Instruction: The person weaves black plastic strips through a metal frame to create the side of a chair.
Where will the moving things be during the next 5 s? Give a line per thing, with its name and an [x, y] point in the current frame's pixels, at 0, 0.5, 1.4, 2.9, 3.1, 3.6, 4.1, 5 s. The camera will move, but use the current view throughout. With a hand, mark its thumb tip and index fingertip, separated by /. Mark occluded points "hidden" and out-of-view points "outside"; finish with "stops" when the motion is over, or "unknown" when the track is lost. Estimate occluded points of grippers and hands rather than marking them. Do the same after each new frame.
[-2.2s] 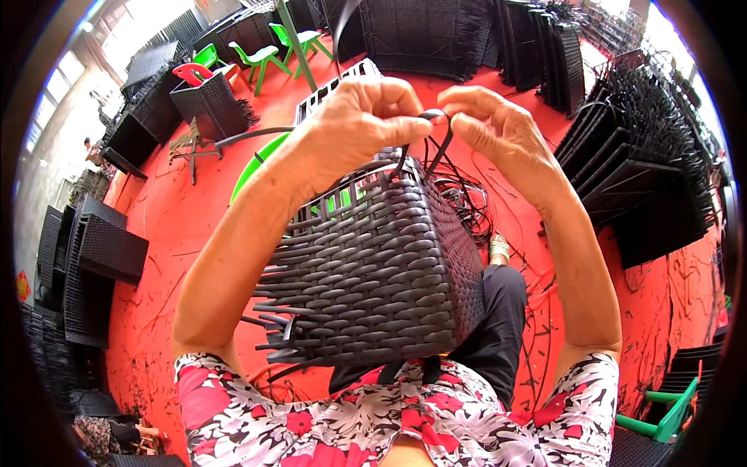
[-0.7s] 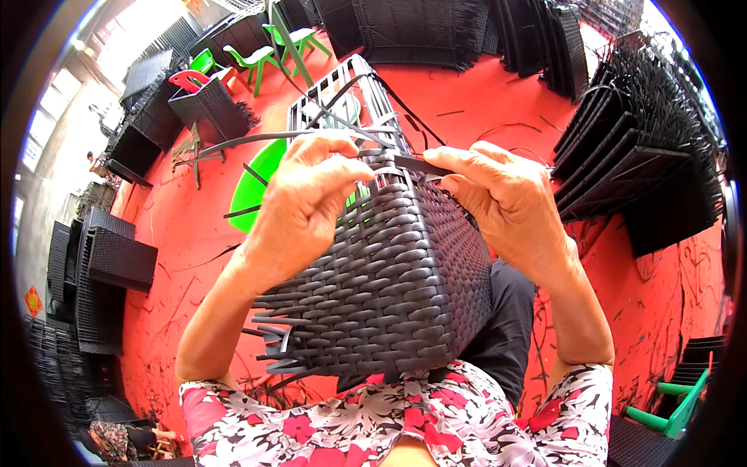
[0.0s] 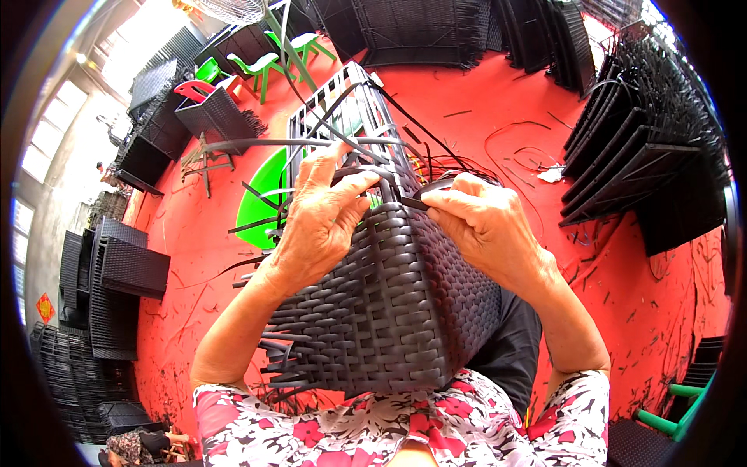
partly woven metal chair frame: [379, 239] [375, 243] [324, 256] [346, 246] [337, 253] [355, 249] [353, 247] [367, 242]
black plastic strip: [411, 202] [396, 201] [264, 207] [338, 193] [300, 206] [317, 232] [313, 223] [335, 213]
left hand: [365, 202]/[373, 175] [365, 204]/[365, 180] [260, 191]/[258, 189] [363, 205]/[364, 199] [315, 195]/[324, 192] [343, 228]/[346, 217] [344, 221]/[349, 200] [352, 213]/[360, 201]
right hand: [436, 215]/[431, 201] [422, 203]/[419, 198] [343, 199]/[332, 170] [360, 165]/[358, 160] [331, 197]/[329, 192] [343, 219]/[337, 209] [328, 214]/[285, 212] [353, 206]/[358, 198]

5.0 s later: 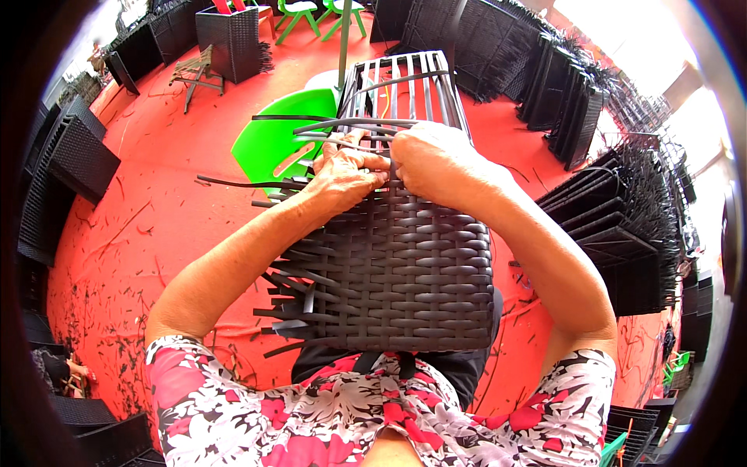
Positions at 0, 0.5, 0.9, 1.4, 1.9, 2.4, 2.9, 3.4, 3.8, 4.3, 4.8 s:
partly woven metal chair frame: [393, 210] [389, 211] [390, 211] [393, 214] [395, 208] [407, 202] [412, 199] [398, 198] [395, 198] [394, 198] [403, 202]
black plastic strip: [390, 169] [341, 145] [358, 173] [356, 175] [372, 172] hidden hidden hidden hidden hidden hidden
black plastic strip: hidden hidden hidden hidden [461, 143] [439, 150] [443, 96] [460, 151] [465, 157] [455, 167] [419, 151]
left hand: [387, 177]/[392, 170] [326, 138]/[326, 144] [344, 170]/[348, 171] [351, 180]/[348, 178] [150, 156]/[152, 159] [402, 162]/[401, 155] [382, 104]/[376, 115] [418, 169]/[416, 168] [424, 168]/[428, 161] [435, 169]/[433, 165] [419, 154]/[411, 156]
right hand: [406, 171]/[410, 166] [364, 156]/[362, 157] [386, 171]/[385, 167] [373, 173]/[374, 173] [476, 148]/[474, 140] [467, 161]/[465, 152] [491, 103]/[474, 95] [500, 163]/[485, 152] [503, 161]/[492, 150] [486, 168]/[473, 162] [433, 167]/[424, 152]

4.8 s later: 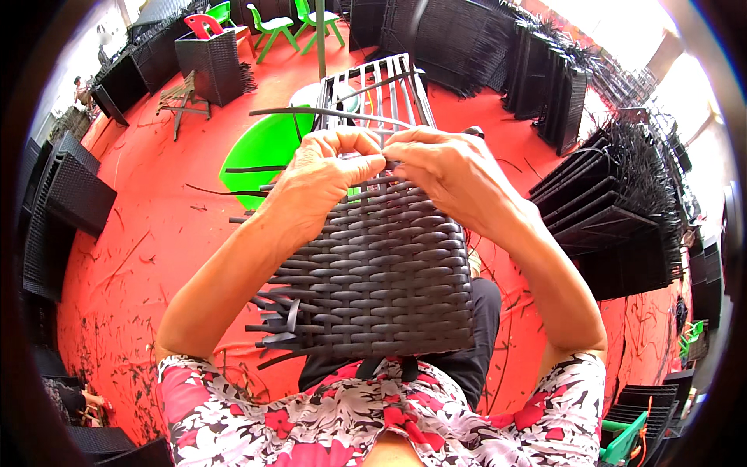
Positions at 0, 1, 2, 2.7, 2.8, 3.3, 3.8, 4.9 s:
black plastic strip: [386, 160] [367, 162] [345, 178] [330, 188] [324, 190] [323, 197] [294, 186] hidden
left hand: [387, 163]/[379, 166] [362, 170]/[359, 173] [341, 192]/[339, 188] [309, 187]/[306, 185] [308, 187]/[308, 187] [307, 192]/[306, 193] [263, 179]/[258, 185] [363, 160]/[360, 150]
right hand: [402, 175]/[391, 160] [387, 164]/[381, 156] [357, 184]/[357, 185] [345, 187]/[343, 180] [337, 188]/[334, 183] [342, 189]/[337, 186] [321, 179]/[325, 168] [403, 163]/[405, 152]

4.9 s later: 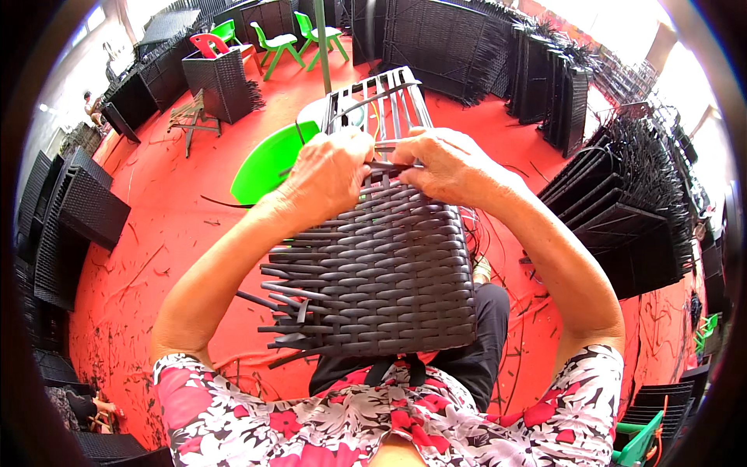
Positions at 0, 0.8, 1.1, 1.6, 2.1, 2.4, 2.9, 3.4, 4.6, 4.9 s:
black plastic strip: [385, 167] [346, 146] [415, 161] [451, 158] [425, 165] [420, 167] [422, 164] [422, 164] [382, 161] [395, 164]
left hand: [365, 170]/[363, 160] [371, 156]/[357, 173] [388, 177]/[386, 191] [382, 179]/[396, 173] [398, 178]/[399, 157] [411, 174]/[417, 155] [420, 178]/[416, 157] [423, 173]/[420, 157] [364, 175]/[373, 170] [372, 162]/[376, 154]
right hand: [403, 171]/[406, 161] [376, 157]/[355, 125] [458, 156]/[456, 147] [466, 163]/[460, 156] [453, 181]/[458, 181] [442, 179]/[440, 170] [443, 172]/[440, 166] [442, 165]/[426, 157] [403, 166]/[408, 165] [406, 171]/[411, 168]

